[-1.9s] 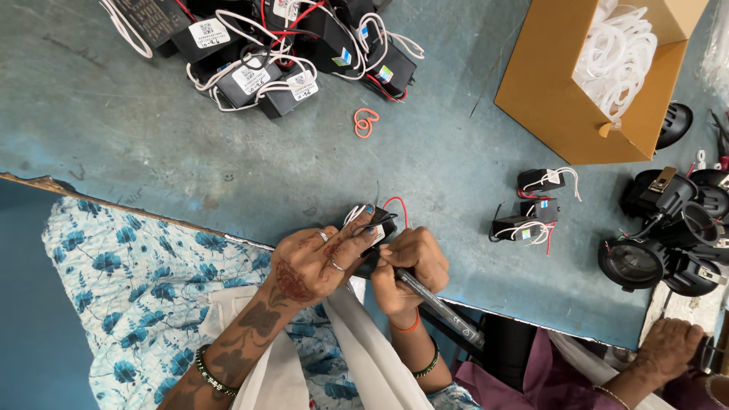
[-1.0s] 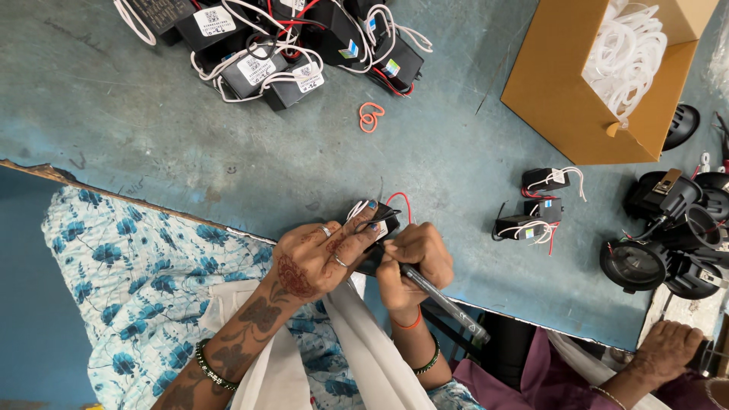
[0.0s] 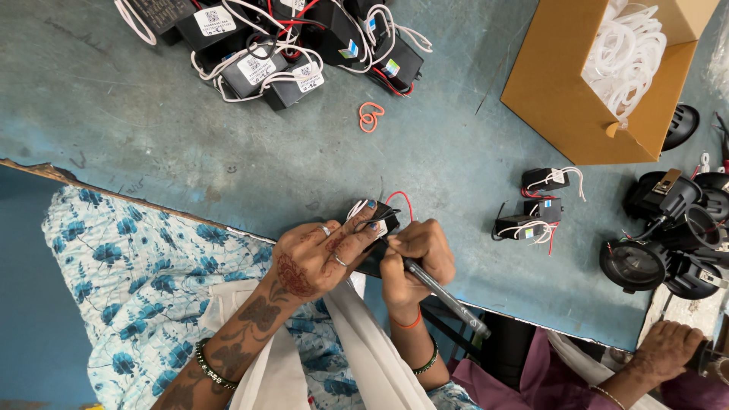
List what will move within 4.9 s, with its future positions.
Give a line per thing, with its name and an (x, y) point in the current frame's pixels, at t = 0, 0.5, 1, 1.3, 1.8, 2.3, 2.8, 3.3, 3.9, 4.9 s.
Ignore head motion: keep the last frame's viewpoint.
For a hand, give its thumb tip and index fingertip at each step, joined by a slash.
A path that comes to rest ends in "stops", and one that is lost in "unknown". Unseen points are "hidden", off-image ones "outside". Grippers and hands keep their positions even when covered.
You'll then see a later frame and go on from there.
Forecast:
black marker pen: (442, 295) (444, 293) (446, 292) (450, 297) (444, 323) (442, 339) (446, 331) (453, 318) stops
black LED driver with wires: (375, 221) (375, 220) (375, 221) (374, 222) (371, 140) (324, 134) stops
black LED driver with wires: (518, 228) (518, 228) (518, 228) (518, 228) (518, 228) (518, 228) (465, 189) (410, 189) (388, 203) (378, 206)
left hand: (366, 238)/(374, 223) (365, 236)/(372, 223) (365, 238)/(372, 224) (369, 236)/(371, 221) (360, 159)/(392, 146) (507, 251)/(520, 215) (463, 193)/(470, 170) (389, 189)/(390, 169) (368, 214)/(371, 187) (372, 239)/(356, 230)
right hand: (394, 249)/(400, 250) (394, 247)/(400, 250) (396, 245)/(402, 249) (402, 247)/(406, 251) (418, 260)/(423, 266) (425, 277)/(430, 280) (427, 269)/(433, 279) (434, 257)/(437, 265) (433, 256)/(435, 260) (432, 253)/(432, 256)

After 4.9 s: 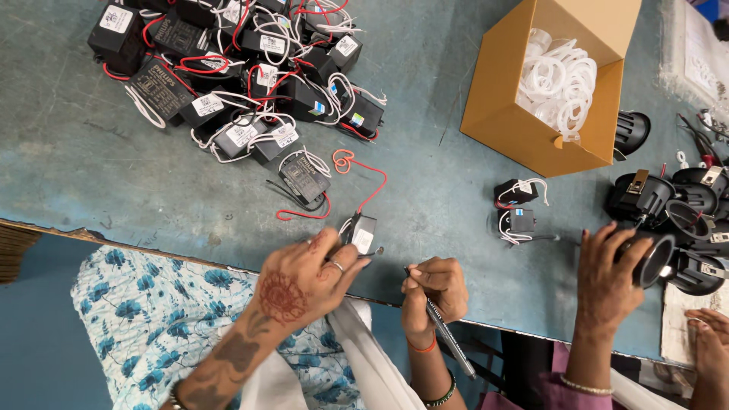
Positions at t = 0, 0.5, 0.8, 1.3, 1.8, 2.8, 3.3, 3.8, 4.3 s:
black marker pen: (443, 328) (441, 334) (429, 335) (427, 333) (399, 307) (423, 312) (419, 306) (420, 304) (423, 319)
black LED driver with wires: (361, 235) (374, 244) (355, 248) (346, 252) (362, 257) (358, 247) stops
left hand: (360, 266)/(345, 259) (339, 255)/(379, 235) (347, 260)/(354, 227) (342, 269)/(325, 262) (346, 250)/(334, 231) (344, 272)/(348, 239) (344, 277)/(352, 237) (347, 276)/(348, 239) (348, 278)/(358, 244)
right hand: (419, 273)/(418, 276) (408, 276)/(412, 277) (402, 283)/(405, 281) (399, 281)/(402, 281) (385, 252)/(379, 238) (398, 269)/(396, 261) (377, 270)/(386, 276) (385, 261)/(388, 260) (380, 275)/(387, 278)

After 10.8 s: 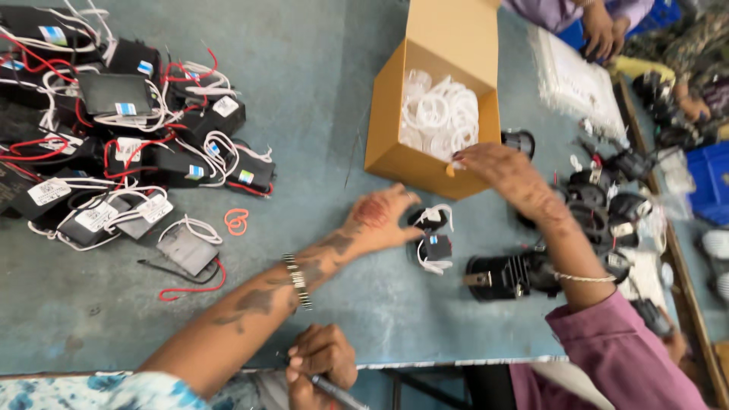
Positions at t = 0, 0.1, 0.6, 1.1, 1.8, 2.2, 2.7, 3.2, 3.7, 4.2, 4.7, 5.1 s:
black marker pen: (333, 391) (321, 381) (341, 391) (355, 369) (326, 388) (358, 370) (352, 375) (352, 372) (357, 372) (358, 370) stops
black LED driver with wires: (429, 219) (429, 218) (308, 263) (272, 310) (279, 304) (288, 311) stops
black LED driver with wires: (435, 248) (435, 248) (387, 243) (314, 263) stops
left hand: (432, 227)/(426, 190) (440, 230)/(436, 198) (293, 277)/(308, 251) (261, 333)/(250, 318) (276, 333)/(276, 292) (283, 339)/(283, 300) stops
right hand: (467, 177)/(454, 160) (469, 171)/(450, 154) (455, 181)/(441, 174) (309, 336)/(318, 338) (292, 340)/(299, 342) (308, 331)/(314, 331) (305, 335)/(311, 334) (304, 333)/(309, 335) (309, 335)/(312, 334) (309, 331)/(314, 330) (309, 333)/(312, 329) (312, 327)/(315, 325)

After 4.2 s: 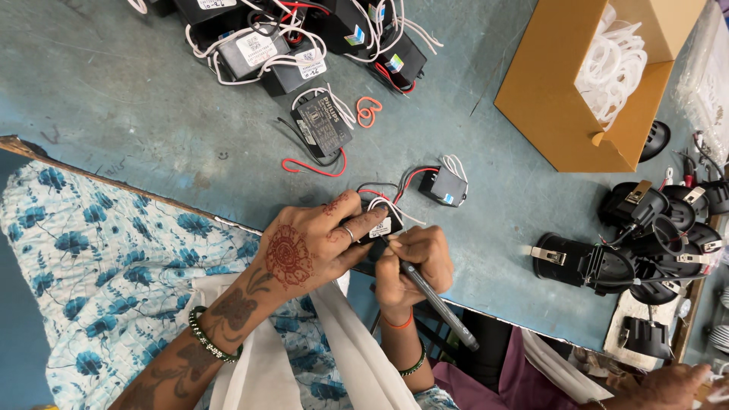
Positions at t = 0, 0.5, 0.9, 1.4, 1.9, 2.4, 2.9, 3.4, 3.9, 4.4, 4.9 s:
black marker pen: (435, 301) (436, 298) (438, 297) (439, 297) (440, 310) (424, 309) (418, 309) (424, 309) (427, 276) (430, 277) (421, 286)
black LED driver with wires: (380, 223) (379, 223) (380, 223) (378, 223) (374, 215) (371, 96) stops
black LED driver with wires: (444, 187) (444, 187) (444, 187) (444, 187) (444, 187) (444, 187) (398, 198) (378, 210) (384, 201) (364, 212) (362, 217)
left hand: (369, 249)/(382, 209) (366, 249)/(381, 209) (366, 249)/(382, 211) (364, 249)/(380, 210) (364, 238)/(378, 201) (397, 157)/(418, 149) (377, 220)/(386, 173) (363, 224)/(360, 194) (343, 206)/(341, 194) (371, 263)/(356, 219) (374, 231)/(367, 184)
right hand: (392, 248)/(400, 249) (392, 250)/(399, 248) (397, 246)/(402, 245) (397, 248)/(402, 246) (402, 254)/(406, 258) (390, 254)/(396, 260) (387, 259)/(393, 263) (392, 253)/(396, 261) (422, 220)/(419, 213) (416, 220)/(407, 211) (408, 229)/(402, 219)

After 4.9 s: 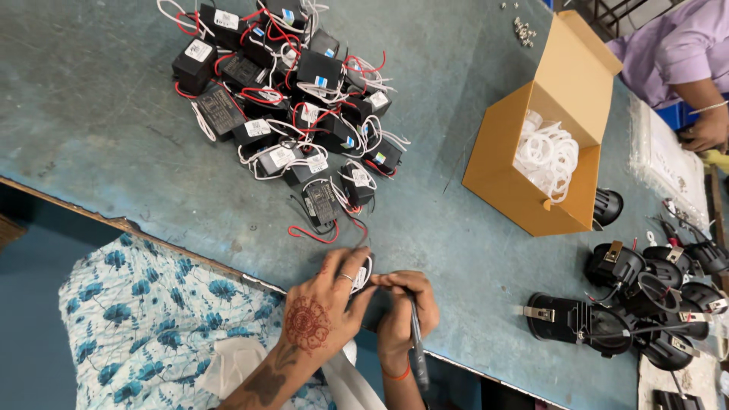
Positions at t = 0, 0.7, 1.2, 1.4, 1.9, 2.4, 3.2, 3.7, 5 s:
black marker pen: (416, 339) (387, 324) (382, 323) (379, 326) (362, 320) (352, 326) (348, 314) (351, 311) (387, 328)
black LED driver with wires: (358, 273) (341, 257) (348, 255) (350, 260) stops
left hand: (371, 290)/(362, 249) (337, 272)/(321, 266) (333, 271)/(339, 241) (334, 273)/(334, 240) (313, 272)/(335, 261) (321, 269)/(331, 242) (328, 257)/(329, 222) (335, 258)/(338, 221) (329, 285)/(332, 255)
right hand: (400, 287)/(394, 278) (369, 274)/(369, 256) (372, 271)/(368, 259) (371, 271)/(369, 259) (358, 275)/(359, 255) (354, 273)/(354, 256) (349, 276)/(348, 252) (348, 274)/(347, 253) (348, 287)/(354, 291)

